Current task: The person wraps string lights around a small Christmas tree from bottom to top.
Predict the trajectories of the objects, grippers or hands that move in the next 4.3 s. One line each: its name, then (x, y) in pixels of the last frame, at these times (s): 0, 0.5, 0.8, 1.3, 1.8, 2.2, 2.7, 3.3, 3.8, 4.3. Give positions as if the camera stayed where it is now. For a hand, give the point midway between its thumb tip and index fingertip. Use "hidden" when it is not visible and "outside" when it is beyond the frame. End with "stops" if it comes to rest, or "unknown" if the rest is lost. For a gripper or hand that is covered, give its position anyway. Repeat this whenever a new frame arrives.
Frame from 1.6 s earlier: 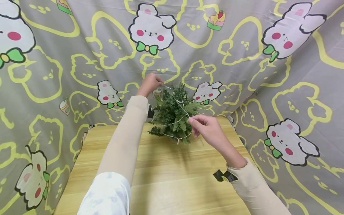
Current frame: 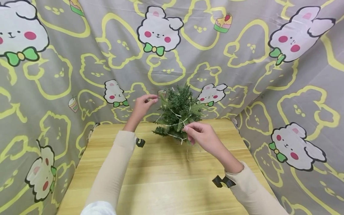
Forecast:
white string lights: (177, 119) (179, 121) (181, 122) (183, 123) (185, 120) (186, 117) (184, 113) (183, 111) (181, 110) (179, 111)
left hand: (158, 98) (176, 120) (180, 125) (177, 124) (172, 122) (169, 120) (170, 116) (173, 113) (176, 112) (176, 110)
right hand: (184, 131) (185, 134) (186, 135) (202, 130) (224, 123) (236, 111) (229, 93) (207, 82) (190, 81) (178, 92)

